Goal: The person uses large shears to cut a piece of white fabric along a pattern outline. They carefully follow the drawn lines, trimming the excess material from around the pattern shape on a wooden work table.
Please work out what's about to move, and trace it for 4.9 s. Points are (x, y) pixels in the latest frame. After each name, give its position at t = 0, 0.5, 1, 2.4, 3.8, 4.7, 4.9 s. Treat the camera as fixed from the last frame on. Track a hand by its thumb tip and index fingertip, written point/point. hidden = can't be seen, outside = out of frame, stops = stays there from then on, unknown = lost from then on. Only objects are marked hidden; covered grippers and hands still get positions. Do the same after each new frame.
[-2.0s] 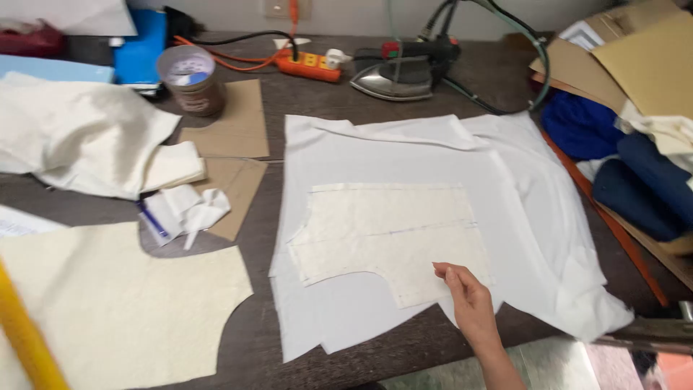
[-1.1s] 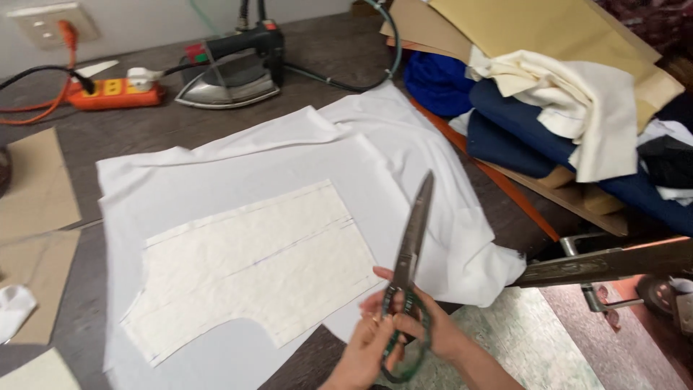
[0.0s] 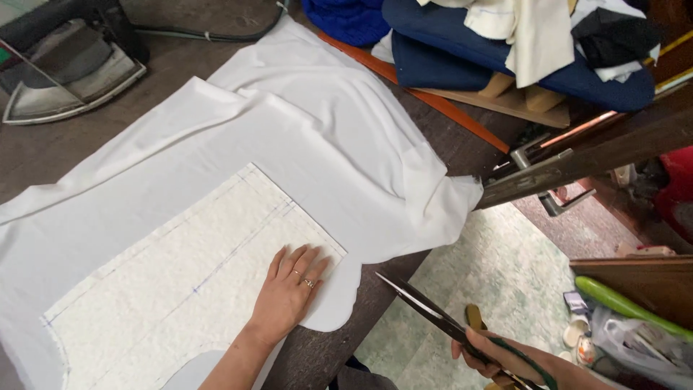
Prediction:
large green-handled shears: (455, 328) (423, 318) (407, 307) (396, 300) (388, 293) (378, 283) (368, 276)
right hand: (463, 329)/(451, 356) (424, 321)/(420, 343) (407, 321)/(405, 331) (390, 310)/(403, 326) (378, 298)/(379, 302) (365, 286)/(366, 300) (355, 278)/(357, 287)

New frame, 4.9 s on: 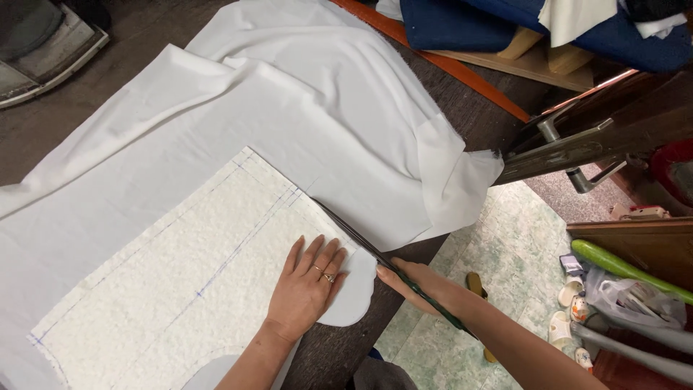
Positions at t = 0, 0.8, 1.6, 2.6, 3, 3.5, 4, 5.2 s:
large green-handled shears: (388, 264) (376, 253) (371, 246) (361, 235) (350, 228) (344, 222) (342, 221) (325, 208)
left hand: (346, 271)/(343, 249) (310, 239)/(305, 210) (288, 196)/(264, 163) (290, 194)/(266, 162) (290, 194)/(266, 162) (289, 193)/(260, 161) stops
right hand: (375, 270)/(375, 276) (368, 262)/(378, 277) (361, 264)/(370, 273) (350, 238)/(375, 265) (339, 232)/(364, 254) (331, 227)/(356, 251) (328, 225)/(353, 248) (311, 210)/(338, 238)

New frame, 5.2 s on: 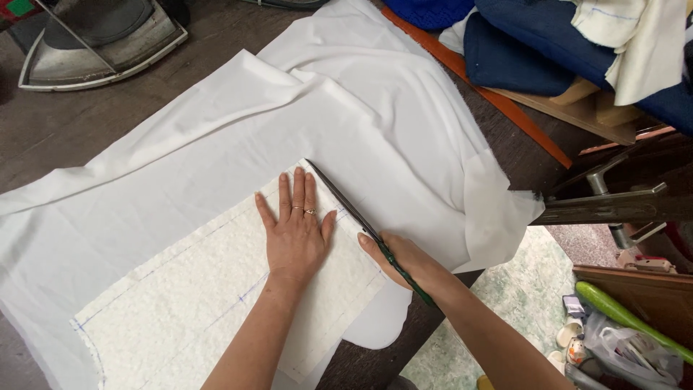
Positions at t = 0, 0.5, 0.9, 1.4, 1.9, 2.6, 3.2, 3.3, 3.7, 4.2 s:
large green-handled shears: (370, 232) (364, 227) (407, 256) (491, 277) (478, 237) (437, 12) (385, 96) (393, 114) (403, 104) (400, 108)
thin white fabric: (336, 124) (336, 124) (336, 124) (336, 124) (336, 124) (291, 116) (268, 127) stops
left hand: (334, 212)/(309, 175) (334, 212)/(309, 175) (333, 213)/(308, 176) (331, 217)/(320, 181) (332, 219)/(321, 182) (335, 209)/(314, 170) (326, 197)/(282, 176) (324, 196)/(279, 180) (333, 188)/(290, 173) (321, 186)/(285, 167)
right hand: (359, 234)/(377, 263) (353, 233)/(372, 258) (396, 265)/(414, 282) (476, 296)/(475, 289) (478, 255)/(464, 238) (433, 32)/(433, 23) (396, 105)/(400, 102) (401, 125)/(416, 117) (405, 109)/(429, 115) (403, 112)/(427, 118)

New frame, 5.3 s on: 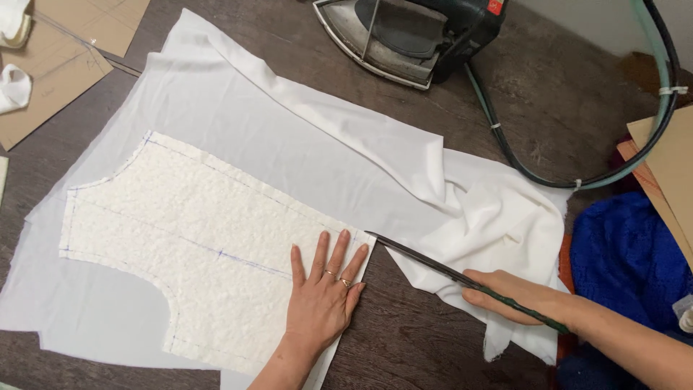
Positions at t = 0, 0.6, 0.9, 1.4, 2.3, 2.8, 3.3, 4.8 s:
large green-handled shears: (463, 281) (460, 275) (459, 277) (443, 271) (426, 266) (415, 261) (407, 257) (370, 239)
right hand: (461, 295)/(478, 304) (458, 289)/(477, 299) (456, 288)/(479, 300) (438, 284)/(457, 295) (419, 280)/(442, 290) (410, 277)/(432, 284) (402, 270)/(426, 279) (359, 249)/(391, 261)

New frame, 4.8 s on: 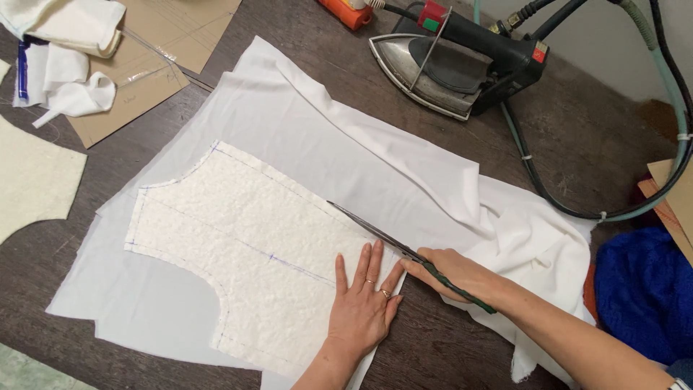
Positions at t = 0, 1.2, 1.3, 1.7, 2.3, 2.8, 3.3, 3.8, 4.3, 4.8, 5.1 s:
large green-handled shears: (412, 255) (398, 247) (396, 244) (385, 236) (375, 231) (363, 221) (354, 213) (345, 204) (331, 193) (321, 188) (317, 184)
right hand: (402, 263)/(431, 277) (388, 252)/(410, 269) (387, 249)/(411, 267) (375, 241)/(400, 264) (365, 236)/(389, 258) (353, 227)/(378, 250) (342, 220)/(369, 242) (332, 210)/(363, 229) (319, 199)/(349, 218) (309, 194)/(342, 210) (305, 191)/(340, 205)

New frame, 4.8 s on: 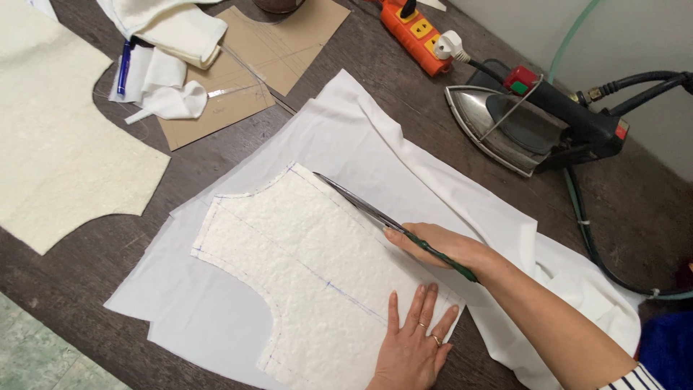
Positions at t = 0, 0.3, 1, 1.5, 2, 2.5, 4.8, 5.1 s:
large green-handled shears: (395, 226) (390, 221) (376, 213) (366, 206) (354, 198) (338, 186) hidden outside
thin white fabric: (482, 234) (482, 234) (482, 234) (482, 234) (482, 234) (482, 234) (604, 345) (661, 364)
left hand: (453, 347)/(459, 307) (452, 348)/(458, 307) (453, 348)/(459, 307) (453, 347)/(459, 307) (452, 347)/(458, 305) (451, 346)/(456, 307) (529, 287)/(537, 275) outside
right hand: (386, 231)/(412, 251) (380, 227)/(409, 245) (365, 216)/(396, 236) (353, 211)/(387, 228) (341, 203)/(378, 217) (324, 192)/(363, 205) unknown

